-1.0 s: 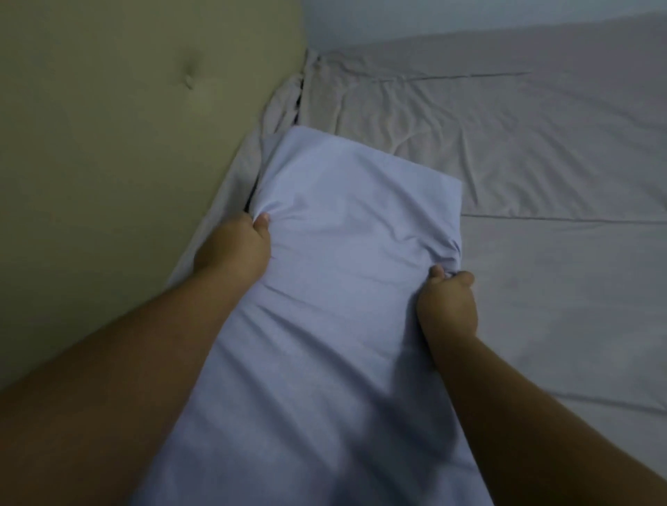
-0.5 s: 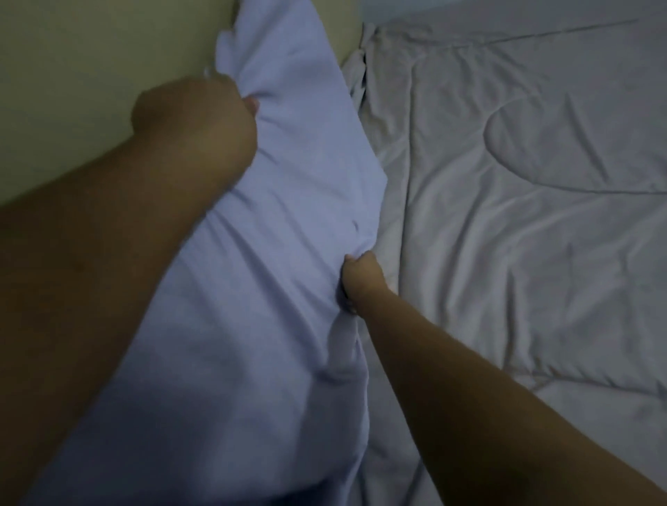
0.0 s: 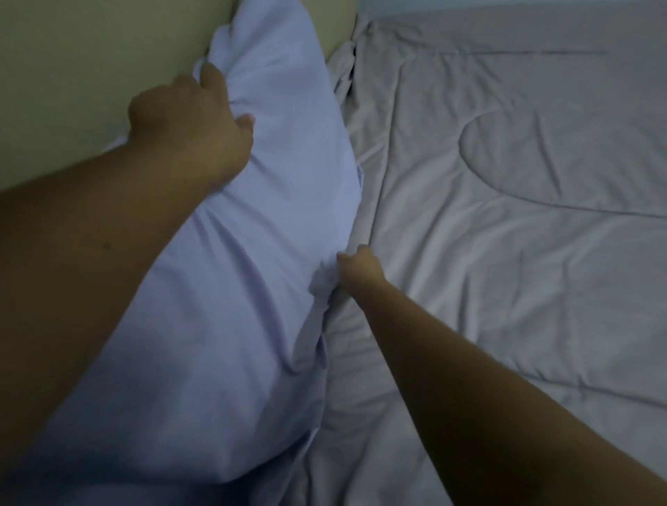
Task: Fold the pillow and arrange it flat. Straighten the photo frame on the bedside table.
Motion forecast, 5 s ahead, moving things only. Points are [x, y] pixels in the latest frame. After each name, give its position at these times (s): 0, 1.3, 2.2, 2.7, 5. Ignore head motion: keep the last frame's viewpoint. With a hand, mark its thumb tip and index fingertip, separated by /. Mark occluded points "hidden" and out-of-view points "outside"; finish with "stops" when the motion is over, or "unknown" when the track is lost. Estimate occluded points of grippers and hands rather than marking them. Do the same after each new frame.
lavender pillow: [229, 271] outside outside hidden hidden
right hand: [342, 257]/[344, 265] outside outside outside outside

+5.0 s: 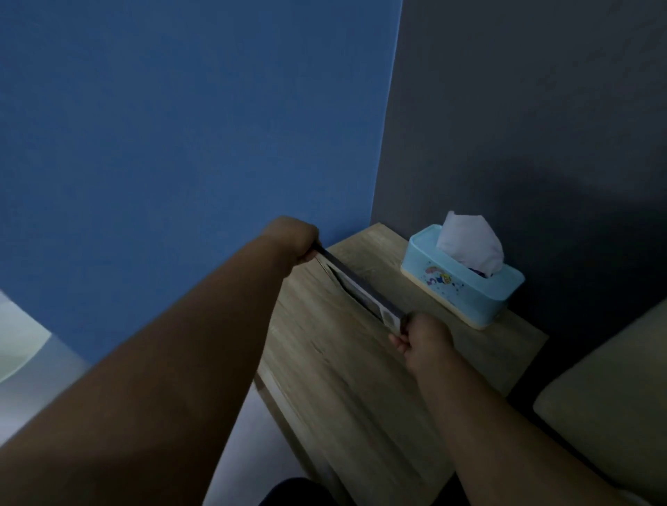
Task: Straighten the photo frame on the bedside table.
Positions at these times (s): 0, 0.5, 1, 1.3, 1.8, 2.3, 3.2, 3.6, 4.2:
photo frame with black back: [361, 290] [362, 276] [355, 267] [359, 278] [351, 282] [357, 281] [375, 263] [379, 281] [384, 295]
left hand: [313, 242]/[315, 243] [337, 227]/[333, 234] [358, 258]/[349, 237] [336, 244]/[345, 235] [324, 245]/[329, 231] [335, 246]/[338, 232] [342, 212]/[367, 224] [331, 218]/[330, 224] [334, 237]/[339, 250]
right hand: [404, 322]/[404, 318] [398, 313]/[400, 306] [368, 310]/[371, 307] [353, 310]/[351, 306] [367, 315]/[379, 286] [347, 312]/[370, 268] [388, 294]/[390, 266] [428, 282]/[423, 263] [434, 304]/[430, 285]

